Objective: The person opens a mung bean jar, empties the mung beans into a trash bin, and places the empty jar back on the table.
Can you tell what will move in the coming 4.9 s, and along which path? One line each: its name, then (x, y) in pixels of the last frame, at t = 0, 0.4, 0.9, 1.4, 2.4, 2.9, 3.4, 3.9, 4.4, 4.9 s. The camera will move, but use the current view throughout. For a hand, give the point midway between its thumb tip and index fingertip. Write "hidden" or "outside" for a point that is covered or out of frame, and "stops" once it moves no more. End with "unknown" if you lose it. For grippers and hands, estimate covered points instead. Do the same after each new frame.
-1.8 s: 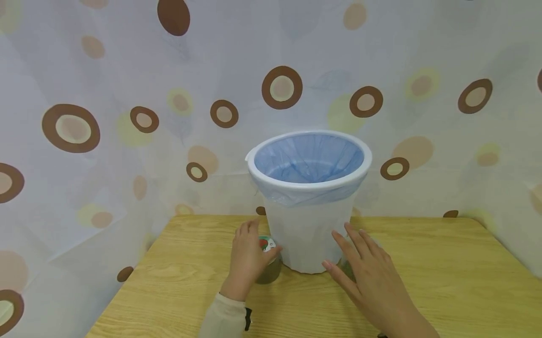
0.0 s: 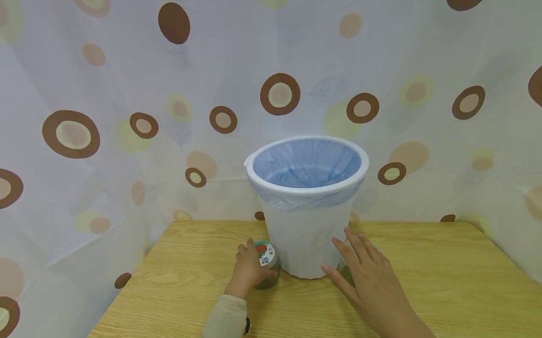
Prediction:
clear plastic mung bean jar: (266, 271) (265, 272) (265, 273) (265, 276) (271, 281) (283, 285) (297, 287) (308, 280) (318, 279) (322, 277)
round jar lid with fruit sticker: (263, 253) (263, 254) (263, 255) (264, 257) (273, 261) (286, 261) (301, 261) (314, 258) (328, 259) (331, 255)
left hand: (270, 252) (270, 253) (270, 254) (272, 258) (281, 261) (294, 259) (304, 256) (315, 251) (326, 255) (337, 263)
right hand: (332, 250) (332, 251) (332, 253) (332, 252) (334, 251) (335, 246) (338, 241) (329, 251) (330, 248) (333, 245)

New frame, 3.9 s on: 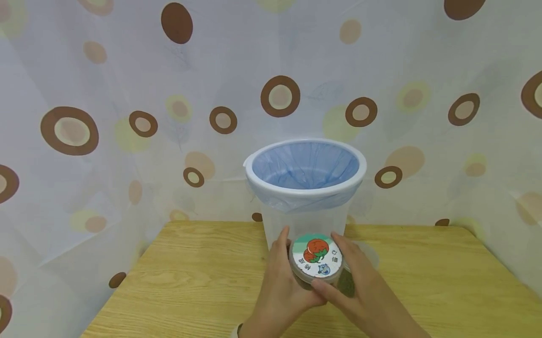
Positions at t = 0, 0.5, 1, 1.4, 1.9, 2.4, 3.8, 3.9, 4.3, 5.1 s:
clear plastic mung bean jar: (312, 277) (321, 276) (324, 276) (324, 276) (324, 277) (325, 279) (327, 277) (327, 277) (329, 278) (331, 280)
round jar lid with fruit sticker: (316, 256) (329, 258) (332, 256) (332, 255) (334, 256) stops
left hand: (314, 252) (324, 256) (334, 264) (334, 265) (335, 266) (338, 270) (334, 269) (334, 269) (334, 269) (340, 272)
right hand: (327, 251) (329, 249) (332, 246) (331, 246) (330, 247) (331, 252) (335, 247) (336, 246) (339, 246) (344, 250)

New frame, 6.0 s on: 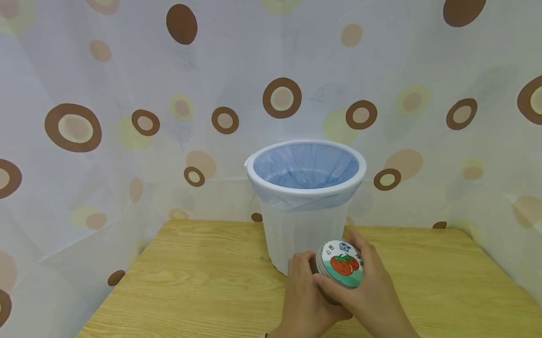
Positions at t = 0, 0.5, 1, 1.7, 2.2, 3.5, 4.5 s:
clear plastic mung bean jar: (332, 281) (333, 281) (333, 282) (332, 286) (332, 290) (317, 270) (293, 255)
round jar lid with fruit sticker: (343, 263) (344, 264) (345, 264) (348, 268) (352, 266) (371, 248) (353, 249)
left hand: (341, 273) (342, 276) (345, 277) (342, 284) (344, 282) (323, 265) (302, 249)
right hand: (337, 246) (336, 246) (338, 247) (336, 255) (341, 249) (378, 227) (359, 241)

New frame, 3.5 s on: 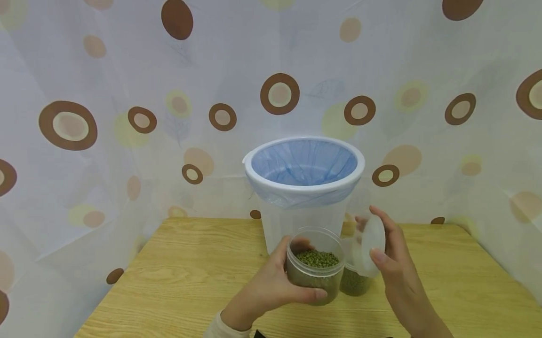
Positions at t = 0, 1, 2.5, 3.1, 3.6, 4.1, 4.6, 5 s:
clear plastic mung bean jar: (315, 268) (291, 252) (283, 249) stops
round jar lid with fruit sticker: (369, 245) (350, 246) (321, 277) (313, 286) (309, 292) (308, 298) stops
left hand: (321, 262) (300, 247) (293, 243) stops
right hand: (376, 224) (358, 238) (325, 271) (317, 281) (317, 290) (316, 295) stops

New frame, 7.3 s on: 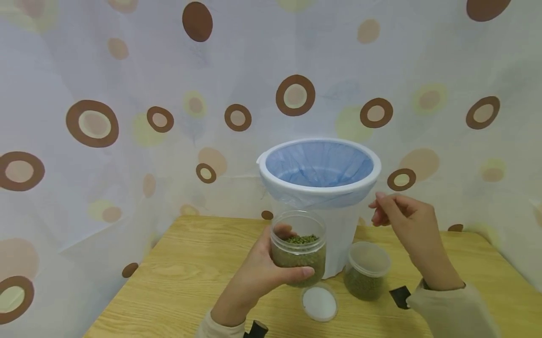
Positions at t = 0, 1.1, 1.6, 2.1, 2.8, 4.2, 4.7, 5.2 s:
clear plastic mung bean jar: (299, 250) (295, 250) (292, 249) (294, 249) (283, 237) (273, 146) (280, 137) (289, 137)
left hand: (307, 246) (303, 245) (301, 245) (302, 245) (292, 230) (280, 144) (288, 138) (294, 139)
right hand: (376, 202) (371, 143) (366, 152) (369, 155) stops

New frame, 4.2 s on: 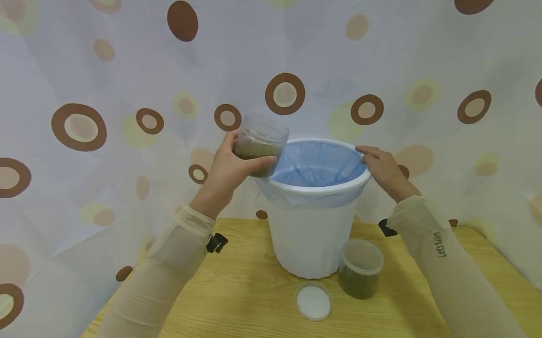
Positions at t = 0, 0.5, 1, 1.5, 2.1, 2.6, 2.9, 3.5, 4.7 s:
clear plastic mung bean jar: (260, 146) (268, 137) (278, 137) (281, 138) (285, 140) (286, 143) stops
left hand: (267, 145) (276, 138) (283, 139) (286, 140) (289, 143) (291, 145) (293, 147) stops

